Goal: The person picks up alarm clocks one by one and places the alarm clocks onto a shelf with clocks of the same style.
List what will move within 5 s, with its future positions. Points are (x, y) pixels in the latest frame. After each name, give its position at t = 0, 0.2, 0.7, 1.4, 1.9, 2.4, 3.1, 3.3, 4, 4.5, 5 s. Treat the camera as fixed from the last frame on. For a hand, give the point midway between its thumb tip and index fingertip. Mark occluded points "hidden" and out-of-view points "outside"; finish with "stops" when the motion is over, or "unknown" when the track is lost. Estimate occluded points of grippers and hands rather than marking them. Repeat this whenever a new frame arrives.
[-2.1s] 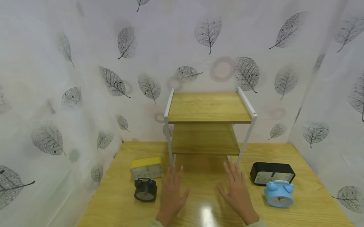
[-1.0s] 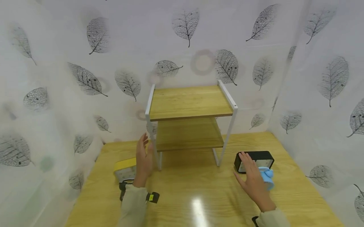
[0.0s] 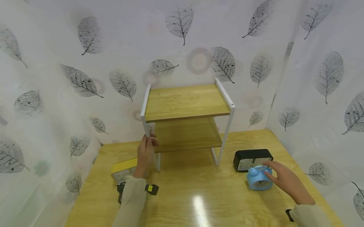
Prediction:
blue twin-bell alarm clock: (259, 179) (259, 179) (260, 178) (257, 179) (255, 176) (259, 154) (258, 102) (248, 84) (209, 78) (205, 82) (206, 82)
right hand: (263, 170) (265, 170) (263, 169) (258, 168) (260, 163) (266, 137) (265, 77) (252, 57) (208, 56) (203, 61) (204, 62)

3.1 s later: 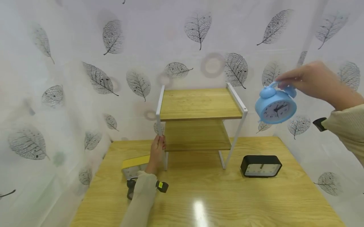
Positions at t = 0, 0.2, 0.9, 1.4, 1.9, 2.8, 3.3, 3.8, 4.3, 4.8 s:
blue twin-bell alarm clock: (276, 105) (266, 88) (226, 81) (220, 85) stops
right hand: (280, 82) (269, 64) (224, 61) (218, 66) (218, 67) (218, 67) (219, 67) (219, 68) (218, 69) (222, 67)

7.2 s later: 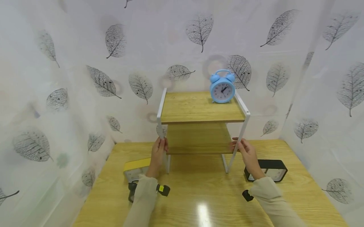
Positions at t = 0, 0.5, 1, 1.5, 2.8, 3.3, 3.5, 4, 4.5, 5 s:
black twin-bell alarm clock: (132, 192) (132, 192) (132, 192) (132, 192) (140, 192) stops
left hand: (165, 141) (159, 141) (147, 152) (139, 171) (144, 180) stops

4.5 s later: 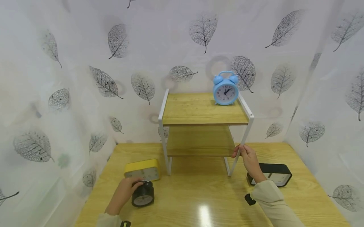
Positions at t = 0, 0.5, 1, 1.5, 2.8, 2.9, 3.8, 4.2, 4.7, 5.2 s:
black twin-bell alarm clock: (143, 194) (142, 196) (142, 197) (143, 197) (135, 174) (135, 168) (148, 111) (153, 95) (164, 83) (174, 85)
left hand: (143, 183) (143, 183) (143, 184) (143, 183) (136, 149) (136, 143) (144, 89) (149, 73) (161, 62) (171, 64)

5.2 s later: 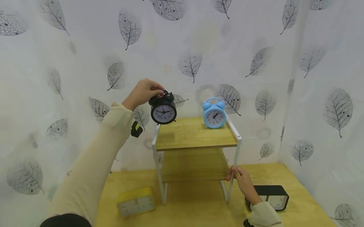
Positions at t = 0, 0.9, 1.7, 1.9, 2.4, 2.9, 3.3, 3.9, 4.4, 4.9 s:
black twin-bell alarm clock: (163, 109) (170, 111) (172, 114) (172, 115) (173, 117) (173, 117) (174, 117) stops
left hand: (163, 91) (171, 94) (173, 98) (173, 99) (174, 101) (174, 102) (175, 101) stops

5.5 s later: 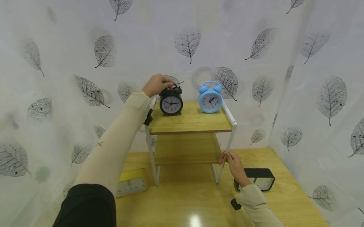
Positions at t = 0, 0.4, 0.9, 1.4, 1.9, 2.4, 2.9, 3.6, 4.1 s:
left hand: (173, 84) (173, 85) (169, 84) (166, 82) (159, 82) (147, 89) (141, 103) (136, 118) (134, 128)

